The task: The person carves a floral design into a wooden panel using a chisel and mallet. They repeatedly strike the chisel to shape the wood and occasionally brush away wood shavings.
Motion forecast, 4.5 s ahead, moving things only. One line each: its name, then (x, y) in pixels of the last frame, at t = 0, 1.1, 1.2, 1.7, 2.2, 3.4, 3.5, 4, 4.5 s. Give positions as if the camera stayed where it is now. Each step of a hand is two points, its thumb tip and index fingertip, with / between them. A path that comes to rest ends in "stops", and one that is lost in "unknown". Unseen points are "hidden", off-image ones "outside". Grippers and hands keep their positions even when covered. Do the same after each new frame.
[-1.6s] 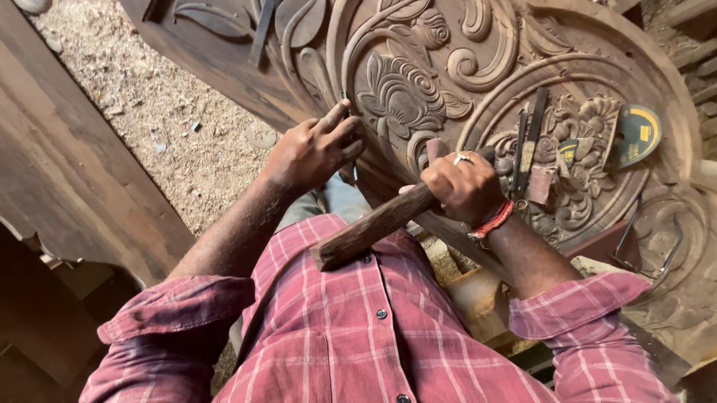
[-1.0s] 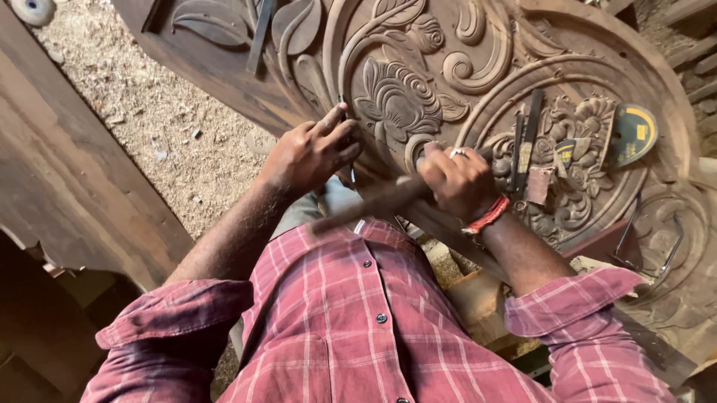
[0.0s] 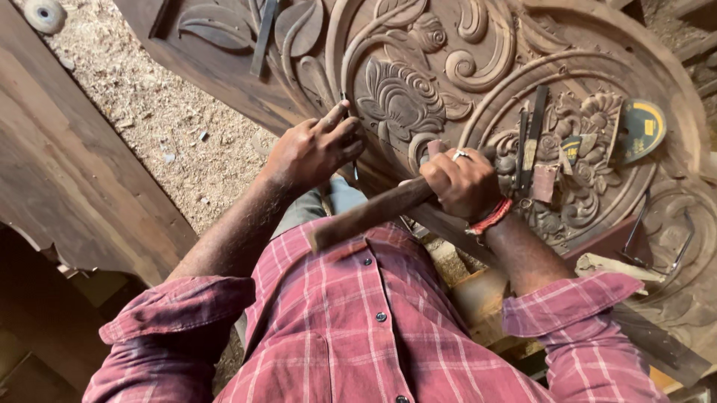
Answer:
dark wooden mallet stick: (394, 203) (393, 201) (394, 208) (393, 208) (394, 195) (393, 210) (397, 187) (396, 204) (394, 211)
left hand: (341, 154)/(358, 147) (337, 146)/(361, 142) (340, 147)/(361, 141) (339, 146)/(363, 137) (341, 146)/(365, 138) (349, 146)/(369, 140) (348, 144)/(368, 139) (346, 140)/(370, 137) (343, 140)/(370, 136)
right hand: (426, 170)/(428, 164) (426, 176)/(429, 170) (423, 178)/(428, 171) (422, 182)/(430, 174) (431, 176)/(431, 170) (429, 178)/(431, 173) (429, 176)/(435, 172) (419, 191)/(433, 177) (432, 178)/(433, 176)

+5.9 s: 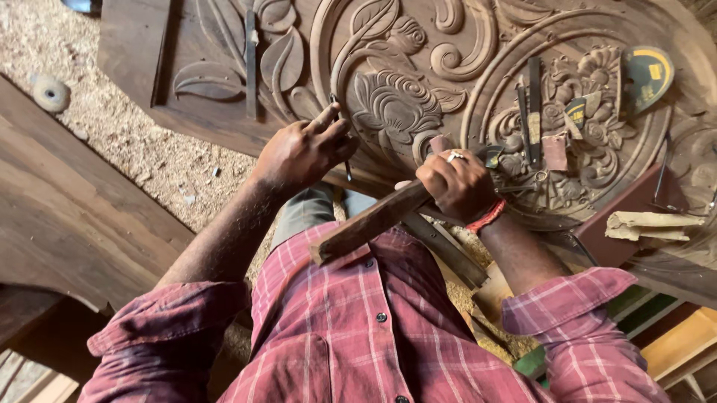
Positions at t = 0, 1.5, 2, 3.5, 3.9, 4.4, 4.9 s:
dark wooden mallet stick: (392, 209) (387, 191) (388, 202) (383, 205) (380, 216) (375, 219) (373, 220)
right hand: (425, 171)/(426, 169) (424, 172)/(426, 172) (413, 182)/(424, 176) (421, 187)/(423, 186) (409, 196)/(419, 189) (393, 203)/(417, 190) (389, 217)/(416, 200)

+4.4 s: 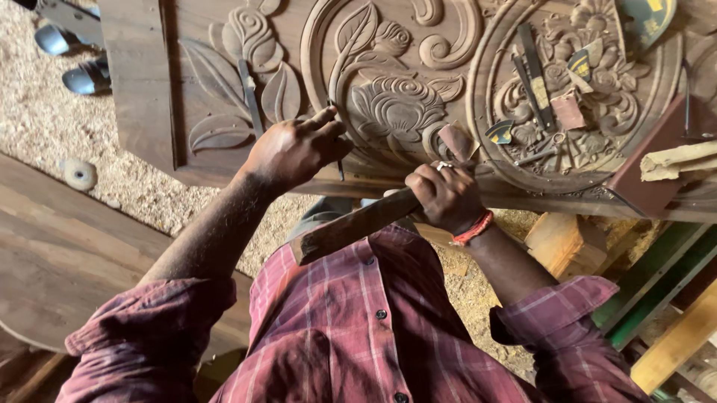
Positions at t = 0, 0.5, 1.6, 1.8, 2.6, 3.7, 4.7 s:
dark wooden mallet stick: (379, 215) (377, 216) (368, 213) (390, 195) (501, 119) (523, 103) outside
thin metal chisel: (336, 141) (338, 144) (325, 140) (299, 69) (297, 177) (331, 155) (329, 60)
left hand: (331, 149)/(348, 148) (328, 152)/(348, 148) (327, 138)/(343, 128) (293, 71)/(318, 69) (304, 169)/(304, 159) (337, 163)/(330, 142) (342, 76)/(323, 71)
right hand: (392, 195)/(413, 178) (392, 210)/(414, 187) (400, 214)/(406, 193) (408, 207)/(427, 190) (473, 165)/(485, 165) (510, 141)/(515, 141) (396, 39)/outside

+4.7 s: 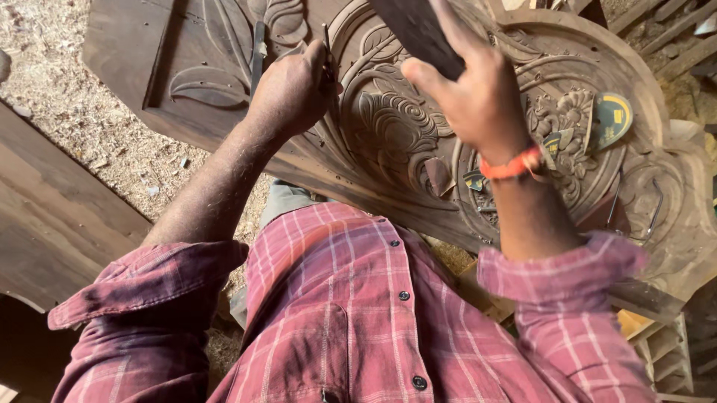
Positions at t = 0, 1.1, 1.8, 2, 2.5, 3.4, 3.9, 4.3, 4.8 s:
dark wooden mallet stick: (423, 36) (388, 19) (380, 27) (401, 18) (389, 16) (496, 173) (492, 162) (483, 157) (489, 161)
thin metal chisel: (328, 56) (330, 59) (334, 68) (333, 59) (329, 57) (322, 165) (316, 190) (319, 195) (321, 199)
left hand: (336, 77)/(318, 63) (333, 77)/(318, 52) (336, 82)/(324, 41) (335, 86)/(320, 41) (331, 79)/(316, 61) (332, 162)/(331, 148) (323, 196)/(319, 183) (324, 205)/(325, 188) (320, 209)/(327, 191)
right hand: (408, 76)/(432, 1) (383, 49)/outside (390, 63)/outside (384, 48)/outside (393, 61)/outside (480, 211)/(494, 188) (477, 198)/(507, 180) (466, 191)/(498, 176) (473, 193)/(507, 184)

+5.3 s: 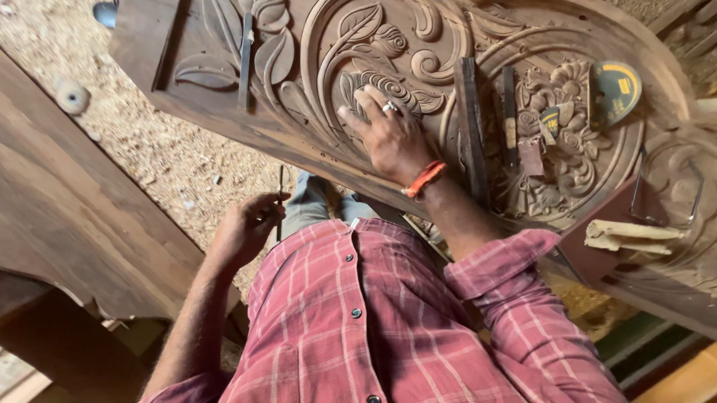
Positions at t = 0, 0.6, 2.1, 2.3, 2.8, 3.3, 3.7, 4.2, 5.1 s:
dark wooden mallet stick: (472, 134) (474, 131) (495, 111) (513, 125) (471, 161) (464, 169) (443, 103) (459, 102) (447, 70)
thin metal chisel: (280, 203) (300, 137) hidden (398, 59) (412, 33) (417, 33) (417, 31) (411, 11) (402, 6)
left hand: (280, 215)/(286, 196) (304, 142)/(299, 135) (392, 44)/(388, 40) (384, 54)/(389, 51) (386, 29)/(405, 24) (390, 18)/(409, 21) (391, 11)/(417, 20) (386, 7)/(419, 3) (374, 10)/outside
right hand: (379, 125)/(343, 107) (460, 150)/(496, 117) (463, 145)/(491, 110) (474, 162)/(508, 126) (423, 190)/(472, 166) (418, 188)/(472, 169) (412, 113)/(461, 107) (428, 97)/(481, 91) (423, 87)/(471, 60)

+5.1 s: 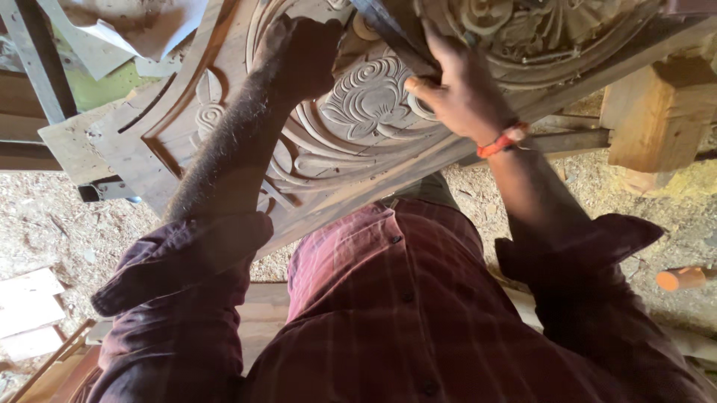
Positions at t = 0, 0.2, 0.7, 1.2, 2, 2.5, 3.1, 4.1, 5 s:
dark wooden mallet stick: (409, 43) (439, 24) (408, 23) (425, 7) (386, 17) (409, 1) outside outside outside
thin metal chisel: (341, 36) (338, 29) (333, 20) (327, 22) (322, 25) (315, 23) (307, 21) (297, 32) (294, 42)
left hand: (326, 61)/(330, 36) (322, 61)/(327, 34) (314, 56)/(320, 26) (311, 59)/(319, 27) (304, 72)/(315, 35) (300, 66)/(305, 41) (300, 59)/(302, 34) (285, 70)/(289, 31) (283, 72)/(287, 46)
right hand: (406, 72)/(420, 13) (417, 50)/outside (405, 61)/outside (412, 39)/outside (400, 42)/outside (396, 40)/outside (398, 43)/outside (379, 31)/outside (374, 34)/outside

